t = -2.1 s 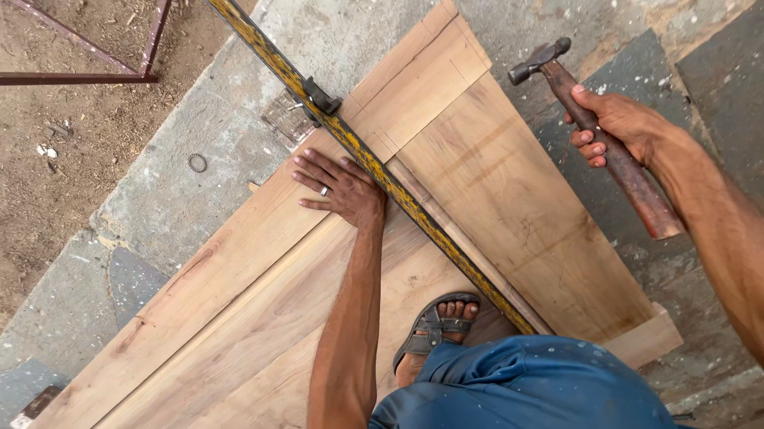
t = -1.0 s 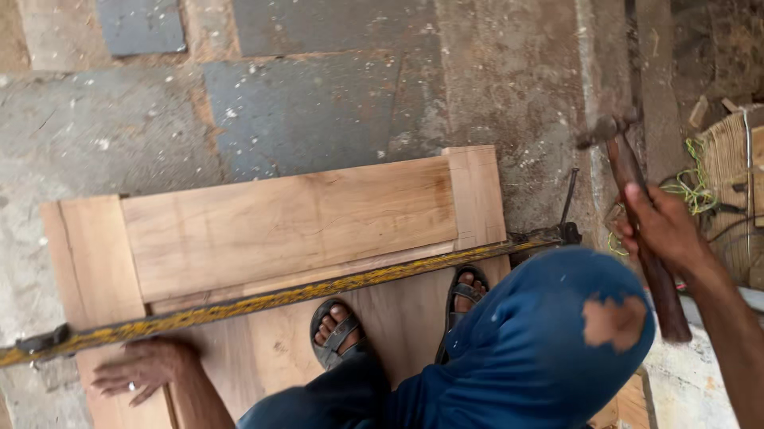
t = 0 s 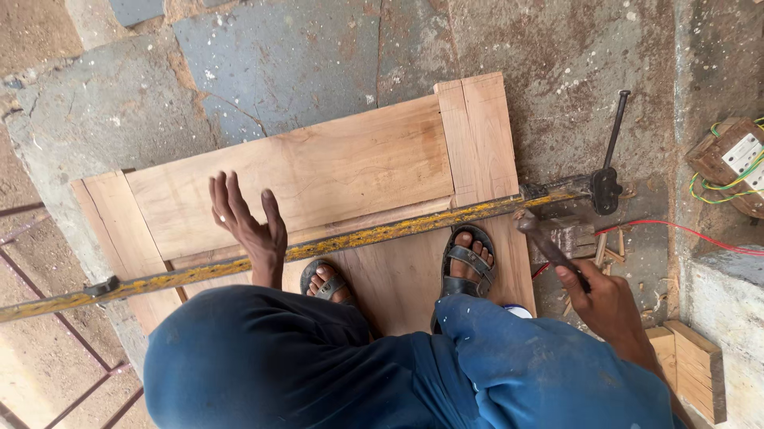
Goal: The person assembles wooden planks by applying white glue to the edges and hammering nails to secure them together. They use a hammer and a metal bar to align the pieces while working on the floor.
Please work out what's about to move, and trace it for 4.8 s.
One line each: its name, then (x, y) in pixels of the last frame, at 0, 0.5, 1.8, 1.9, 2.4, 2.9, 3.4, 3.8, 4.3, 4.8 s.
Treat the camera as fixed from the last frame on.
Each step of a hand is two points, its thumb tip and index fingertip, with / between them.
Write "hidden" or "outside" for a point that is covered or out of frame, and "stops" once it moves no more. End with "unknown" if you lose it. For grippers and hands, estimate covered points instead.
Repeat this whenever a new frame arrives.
ball-peen hammer with wooden handle: (553, 253) (508, 270) (503, 328) (494, 337) (433, 395) (410, 377) stops
metal crank handle of the bar clamp: (616, 131) (616, 131) (616, 131) (616, 131) (616, 131) (616, 131) (597, 131) (604, 171) (610, 207) (614, 212)
left hand: (266, 192)/(231, 175) (313, 135)/(296, 125) (319, 156)/(304, 179) (313, 153)/(296, 175) (297, 109)/(277, 126) (367, 122)/(357, 92) (446, 117)/(416, 78) (439, 129)/(409, 90) (440, 121)/(413, 83) (444, 110)/(415, 73)
right hand: (562, 270)/(567, 267) (520, 294)/(530, 303) (494, 355)/(494, 363) (483, 368)/(484, 375) (395, 401)/(395, 400) (396, 388)/(407, 393) (603, 109)/(595, 127) (588, 116)/(579, 149) (651, 211)/(627, 237) (661, 204)/(653, 210)

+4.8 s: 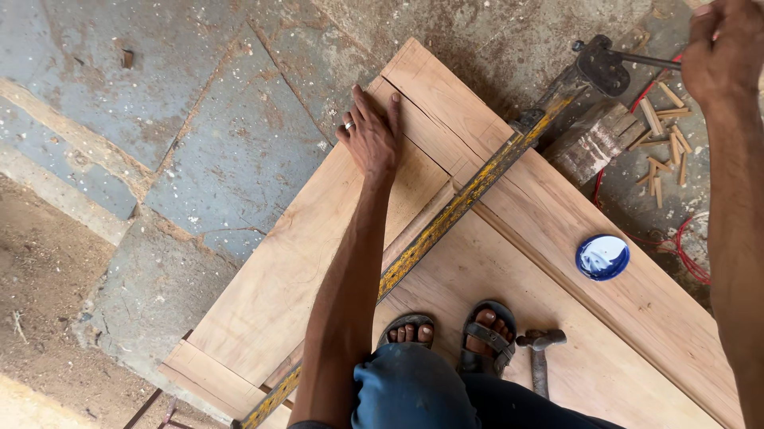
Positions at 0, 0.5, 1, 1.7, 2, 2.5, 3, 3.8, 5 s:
ball-peen hammer with wooden handle: (540, 367) (540, 367) (537, 372) (614, 295) (539, 306) (524, 360) (524, 360) (524, 360) (521, 330)
metal crank handle of the bar clamp: (651, 61) (632, 102) (638, 103) (638, 103) (638, 103) (638, 103) (610, 89) (611, 90) hidden
left hand: (397, 93)/(349, 81) (392, 119)/(358, 139) (385, 114)/(354, 137) (270, 209)/(243, 200) (267, 204)/(247, 199) (245, 210)/(225, 205) (242, 267)/(213, 263) (336, 244)/(314, 226) (435, 184)/(450, 174)
right hand: (705, 8)/(701, 20) (657, 87)/(665, 79) (528, 361)/(561, 351) (603, 300)/(608, 306) (527, 309)/(544, 309) (539, 284)/(540, 292) (632, 123)/(637, 117) (620, 114)/(629, 119) (518, 343)/(512, 346)

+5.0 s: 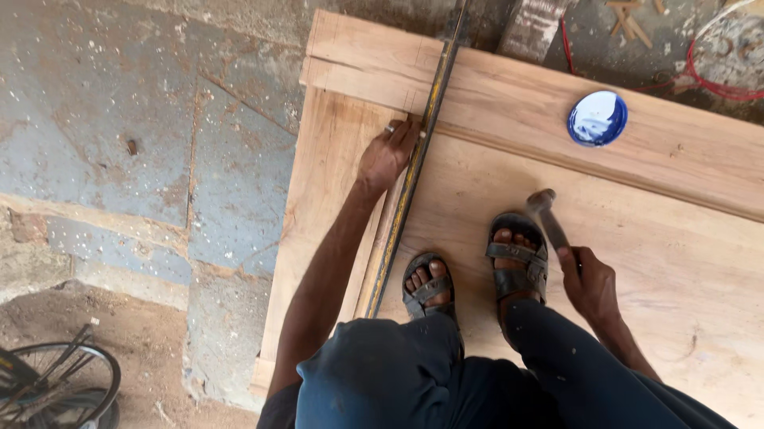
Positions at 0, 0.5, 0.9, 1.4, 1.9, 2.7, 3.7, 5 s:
ball-peen hammer with wooden handle: (556, 236) (492, 169) (462, 179) (478, 177) (470, 178) (498, 178) outside (262, 15)
small wooden peg: (421, 135) (425, 129) (425, 129) (424, 129) (424, 129) (342, 144) (328, 108) (331, 116)
left hand: (409, 134)/(417, 119) (413, 141)/(420, 113) (417, 136)/(419, 108) (417, 133)/(419, 109) (417, 133)/(419, 108) (351, 145)/(350, 141) (329, 96)/(336, 121) (329, 108)/(339, 131)
right hand: (564, 253)/(563, 260) (489, 175)/(488, 188) (454, 186)/(456, 194) (470, 185)/(466, 191) (462, 185)/(464, 187) (499, 175)/(489, 184) outside (272, 29)/(255, 37)

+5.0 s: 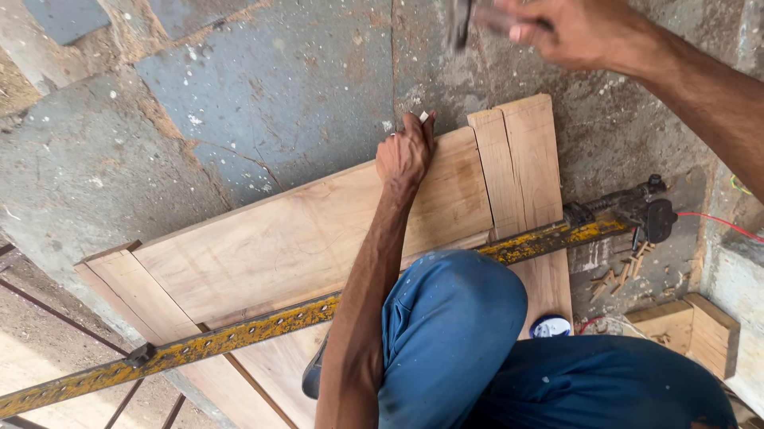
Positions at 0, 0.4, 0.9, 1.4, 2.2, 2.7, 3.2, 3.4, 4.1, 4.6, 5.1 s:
ball-peen hammer with wooden handle: (516, 24) (552, 114) (562, 296) (451, 321) (456, 314) stops
small wooden peg: (424, 117) (423, 112) (406, 88) (383, 145) (341, 144) (375, 130) (385, 146) (385, 146) (381, 139) (385, 137) (387, 137)
left hand: (432, 114)/(413, 131) (431, 109)/(413, 127) (417, 88)/(396, 103) (388, 145)/(386, 141) (347, 145)/(345, 147) (378, 132)/(375, 116) (385, 151)/(378, 133) (385, 151)/(378, 134) (382, 145)/(375, 132) (385, 140)/(378, 131) (387, 142)/(381, 136)
right hand: (503, 41)/(479, 14) (512, 115)/(502, 86) (565, 288)/(555, 269) (467, 326)/(465, 322) (515, 331)/(531, 318) (522, 162)/(510, 142) (513, 129)/(494, 108) (511, 139)/(498, 114) (518, 119)/(491, 112) (518, 122)/(495, 111) (525, 136)/(496, 131)

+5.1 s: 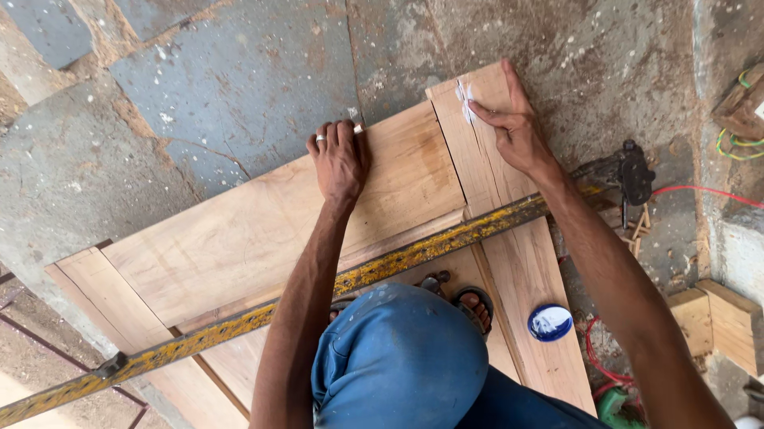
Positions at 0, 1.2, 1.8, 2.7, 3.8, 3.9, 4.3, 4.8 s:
small wooden peg: (357, 129) (358, 125) (325, 121) (341, 125) (352, 131) stops
left hand: (358, 133)/(351, 128) (359, 130)/(353, 122) (331, 118)/(329, 117) (348, 122)/(342, 122) (352, 132)/(347, 132) stops
right hand: (495, 119)/(464, 114) (516, 170)/(483, 159) (505, 321)/(544, 312) (500, 177)/(487, 154) (481, 94)/(460, 80) (485, 100)/(458, 84) (483, 88)/(455, 73) (507, 109)/(469, 97)

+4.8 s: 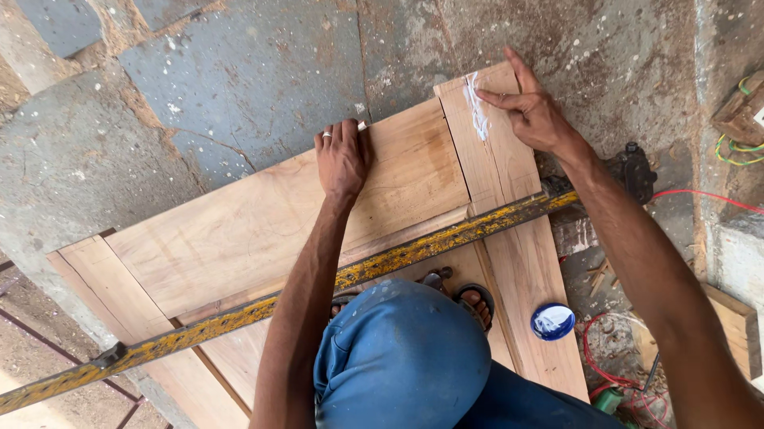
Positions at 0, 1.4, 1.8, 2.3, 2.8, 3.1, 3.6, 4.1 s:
right hand: (512, 110)/(475, 97) (523, 159)/(489, 134) (514, 129)/(476, 122) (529, 171)/(499, 148) (513, 167)/(490, 141) (480, 150)/(481, 109) (456, 113)/(473, 55) (447, 134)/(465, 79)

